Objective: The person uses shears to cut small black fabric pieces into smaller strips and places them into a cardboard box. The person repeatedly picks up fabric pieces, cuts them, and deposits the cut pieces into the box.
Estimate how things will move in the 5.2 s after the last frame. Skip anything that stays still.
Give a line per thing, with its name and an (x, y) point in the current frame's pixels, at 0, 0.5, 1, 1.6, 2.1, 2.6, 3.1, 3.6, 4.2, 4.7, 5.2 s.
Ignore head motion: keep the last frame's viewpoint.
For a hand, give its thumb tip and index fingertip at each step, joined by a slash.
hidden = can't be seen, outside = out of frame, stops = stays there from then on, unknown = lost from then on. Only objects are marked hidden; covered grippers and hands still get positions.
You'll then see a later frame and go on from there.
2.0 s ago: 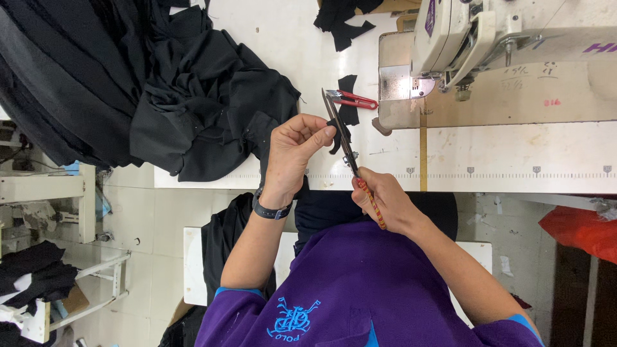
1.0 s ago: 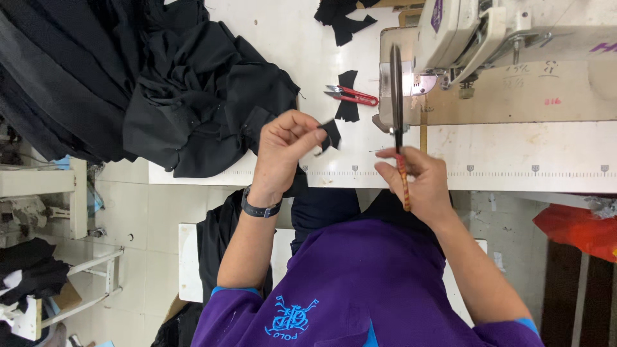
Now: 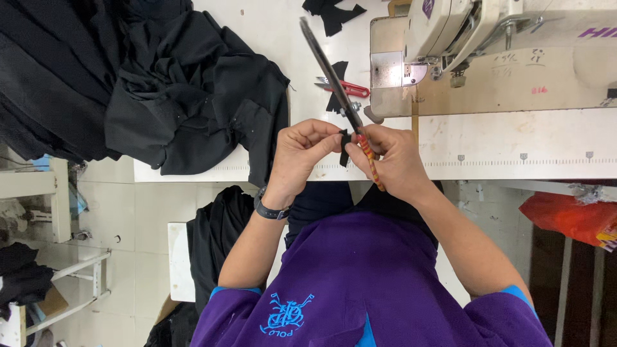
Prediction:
large shears with orange-wrapped handles: (353, 118) (357, 102) (335, 76) (353, 64) (355, 86) (393, 132) (403, 89) (334, 74) (360, 124) (379, 167) (366, 153)
red thread snips: (345, 88) (345, 88) (337, 85) (349, 72) (338, 87) stops
small black fabric piece: (345, 147) (339, 141) (324, 129) (338, 90) stops
small black fabric piece: (351, 13) (351, 13) (351, 13) (351, 13) (351, 13) (347, 8) (352, 86) (327, 119) (292, 127) (357, 97) (342, 91)
left hand: (342, 138)/(341, 130) (335, 133)/(334, 128) (322, 120)/(321, 115) (329, 71)/(328, 64) (303, 54)/(304, 49) (349, 12)/(347, 12) (350, 88)/(350, 79) (330, 126)/(329, 117) (290, 125)/(291, 120) (358, 110)/(353, 91) (346, 107)/(333, 77)
right hand: (349, 146)/(354, 147) (354, 129)/(366, 134) (367, 96)/(362, 92) (365, 86)/(372, 85) (363, 110)/(372, 107) (386, 157)/(396, 155) (366, 129)/(386, 123) (330, 105)/(349, 102) (339, 166)/(354, 152) (387, 203)/(365, 183) (368, 183)/(360, 176)

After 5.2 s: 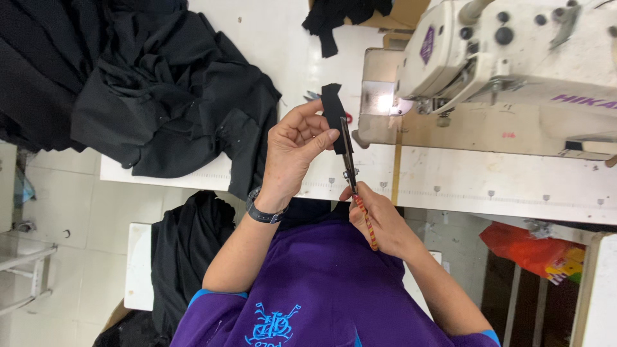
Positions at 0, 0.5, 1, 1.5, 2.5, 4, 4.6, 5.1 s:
large shears with orange-wrapped handles: (351, 177) (324, 178) (319, 179) (320, 184) (348, 175) (337, 144) (347, 175) (330, 210)
small black fabric piece: (335, 118) (301, 125) (292, 128) (292, 131) (288, 138) (317, 163) (298, 143) (297, 135)
left hand: (337, 133)/(327, 102) (303, 135)/(289, 107) (295, 137)/(280, 113) (295, 138)/(282, 116) (290, 144)/(289, 132) (314, 166)/(315, 163) (301, 145)/(301, 141) (293, 136)/(290, 131)
right hand: (350, 208)/(342, 199) (321, 204)/(322, 203) (316, 205)/(323, 214) (318, 213)/(327, 223) (337, 207)/(340, 207) (340, 171)/(348, 177) (339, 207)/(344, 193) (338, 239)/(328, 237)

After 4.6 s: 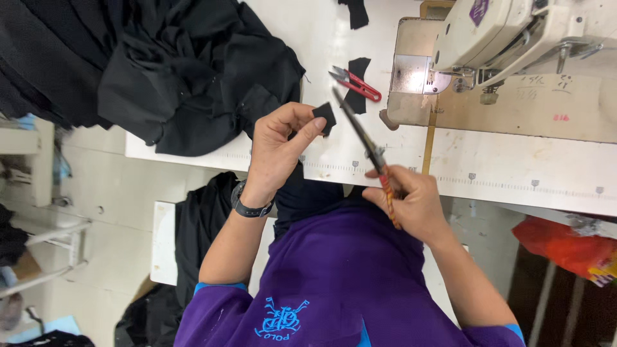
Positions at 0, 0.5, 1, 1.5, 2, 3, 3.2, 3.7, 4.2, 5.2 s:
large shears with orange-wrapped handles: (375, 156) (355, 193) (356, 180) (355, 169) (354, 164) (354, 166) (354, 166) (412, 143) (385, 111) (371, 107)
small black fabric piece: (325, 118) (321, 109) (339, 123) (340, 130) (342, 132) (343, 137) (343, 139) (339, 127) (361, 148) (354, 142)
left hand: (328, 121)/(328, 117) (319, 111)/(317, 105) (341, 125)/(336, 118) (338, 130)/(336, 129) (338, 132)/(337, 132) (338, 132)/(336, 134) (336, 131)/(335, 131) (331, 121)/(328, 117) (358, 147)/(357, 141) (343, 135)/(348, 133)
right hand: (365, 190)/(371, 176) (362, 224)/(351, 222) (358, 212)/(347, 207) (354, 200)/(343, 193) (350, 192)/(343, 187) (351, 196)/(362, 207) (349, 202)/(361, 207) (381, 177)/(386, 162) (367, 156)/(371, 150) (355, 145)/(359, 144)

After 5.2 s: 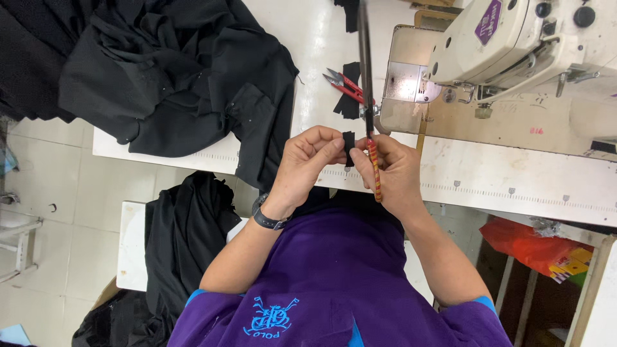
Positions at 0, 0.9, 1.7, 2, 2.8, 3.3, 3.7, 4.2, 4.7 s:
large shears with orange-wrapped handles: (369, 114) (372, 67) (375, 86) (413, 128) (417, 137) (411, 111) (386, 128) (377, 124) (371, 137)
red thread snips: (349, 89) (359, 76) (354, 93) stops
small black fabric piece: (349, 147) (342, 127) (348, 92) stops
small black fabric piece: hidden hidden (353, 14) (354, 14) (358, 62) (353, 156) (353, 163) (340, 168) (339, 161)
left hand: (340, 141)/(344, 139) (340, 112)/(339, 108) (322, 36)/(322, 31) (352, 17)/(351, 13) (353, 54)/(350, 53) (347, 173)/(349, 167) (355, 178)/(357, 161) (337, 157)/(341, 153) (335, 151)/(337, 151)
right hand: (352, 152)/(355, 150) (362, 98)/(373, 105) (365, 115)/(377, 119) (394, 156)/(404, 155) (391, 165)/(399, 154) (357, 152)/(369, 152) (355, 165)/(369, 161) (356, 160)/(370, 153) (343, 177)/(363, 168)

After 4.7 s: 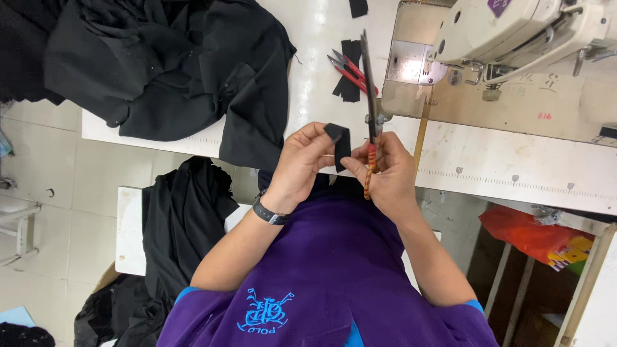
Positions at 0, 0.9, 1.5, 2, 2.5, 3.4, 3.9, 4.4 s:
large shears with orange-wrapped handles: (373, 120) (352, 159) (340, 158) (337, 160) (337, 162) (336, 169) (378, 117) (370, 107)
small black fabric piece: (339, 145) (319, 104) (320, 99) (319, 99) (319, 104) (321, 107) (342, 142) (348, 143)
left hand: (335, 134)/(337, 134) (320, 113)/(314, 90) (320, 111)/(311, 83) (320, 114)/(307, 84) (320, 116)/(307, 86) (321, 117)/(312, 92) (335, 152)/(337, 130) (347, 156)/(347, 134)
right hand: (343, 161)/(364, 151) (358, 201)/(335, 178) (340, 188)/(333, 181) (336, 189)/(336, 188) (335, 194)/(341, 198) (334, 202)/(336, 204) (353, 161)/(356, 145) (356, 151)/(359, 146)

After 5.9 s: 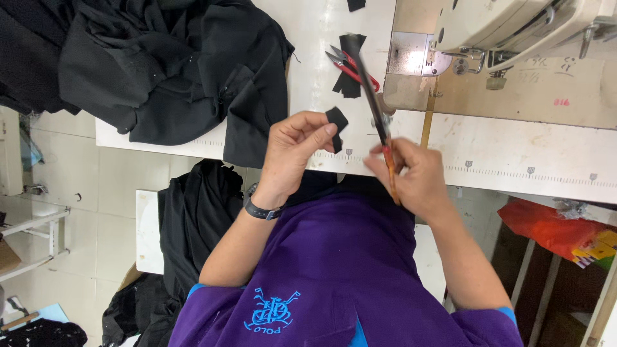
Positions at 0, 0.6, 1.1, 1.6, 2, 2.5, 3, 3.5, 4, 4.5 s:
large shears with orange-wrapped handles: (381, 125) (346, 180) (347, 164) (349, 162) (349, 163) (348, 166) (345, 166) (379, 161) (383, 110) (393, 107)
small black fabric piece: (336, 126) (330, 106) (334, 119) (338, 129) (338, 135) (337, 136) (335, 136) (309, 108) (353, 152) (374, 144)
left hand: (333, 127)/(334, 121) (326, 107)/(320, 99) (328, 120)/(326, 116) (335, 132)/(331, 127) (335, 132)/(330, 128) (334, 136)/(329, 132) (331, 131)/(326, 131) (304, 109)/(297, 108) (348, 153)/(345, 146) (335, 134)/(332, 127)
right hand: (367, 160)/(374, 155) (357, 214)/(342, 209) (352, 202)/(340, 193) (352, 202)/(337, 186) (353, 205)/(345, 196) (350, 207)/(353, 205) (344, 197)/(356, 206) (371, 196)/(364, 191) (358, 155)/(363, 147) (375, 154)/(379, 152)

